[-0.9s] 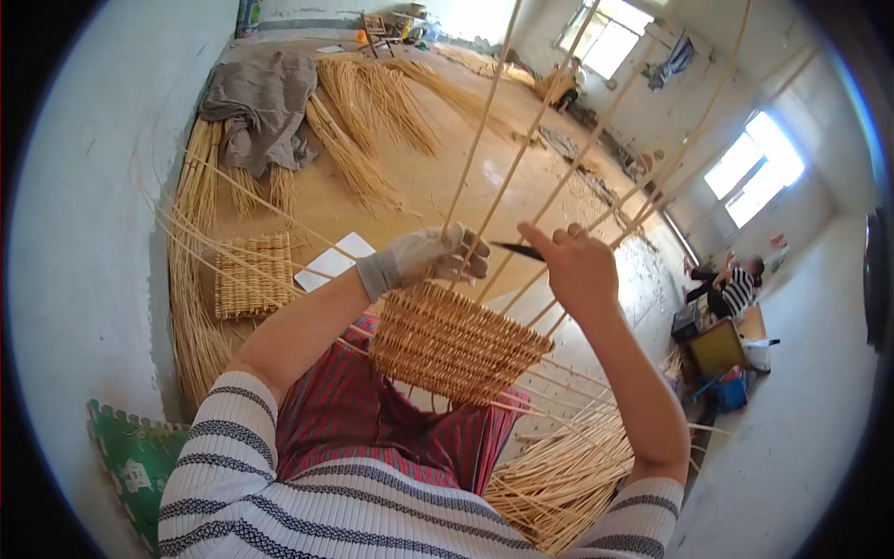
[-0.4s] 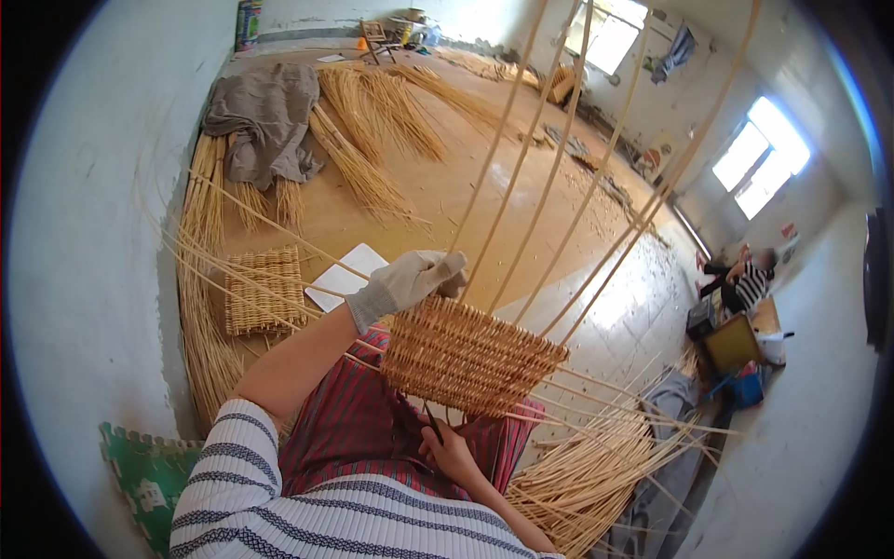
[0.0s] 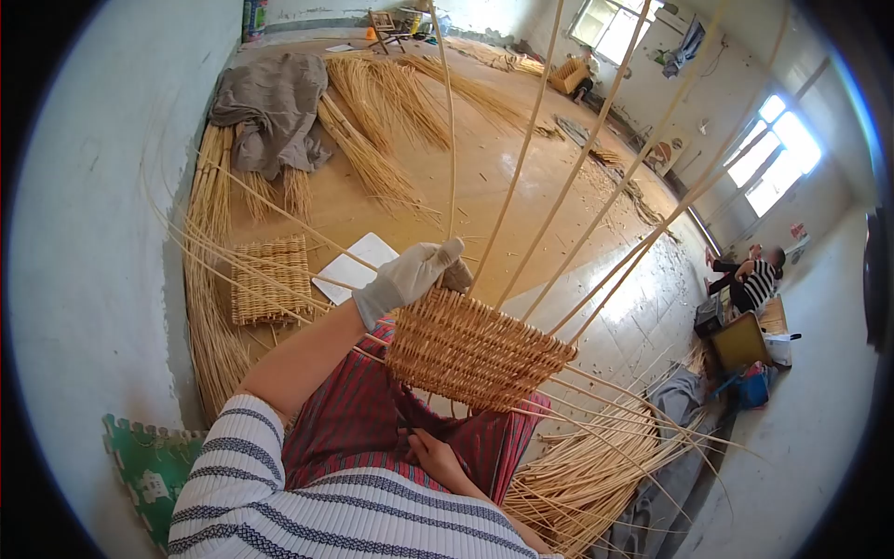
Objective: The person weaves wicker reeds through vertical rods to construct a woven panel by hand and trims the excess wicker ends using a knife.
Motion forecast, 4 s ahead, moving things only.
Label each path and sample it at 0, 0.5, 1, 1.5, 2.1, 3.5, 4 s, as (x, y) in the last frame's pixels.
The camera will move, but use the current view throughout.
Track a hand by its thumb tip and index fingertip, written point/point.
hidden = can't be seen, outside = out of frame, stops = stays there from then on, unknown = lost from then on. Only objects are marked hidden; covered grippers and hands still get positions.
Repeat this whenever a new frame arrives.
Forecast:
woven wicker panel with long rods: (478, 351) (478, 347) (476, 345) (481, 340) (481, 347) (430, 330) (426, 327)
knife with dark blade: (451, 399) (469, 358) (451, 348) (483, 359) (465, 363) hidden hidden
left hand: (459, 244)/(461, 280) (508, 214)/(505, 190) (511, 235)/(507, 269) (526, 265)/(526, 276) (517, 316)/(536, 316) (435, 209)/(447, 219) (434, 226)/(424, 195)
right hand: (411, 437)/(403, 433) (484, 335)/(461, 339) (466, 317)/(449, 329) (497, 340)/(473, 351) (485, 327)/(465, 340) (380, 557)/(376, 556) (380, 539)/(380, 535)

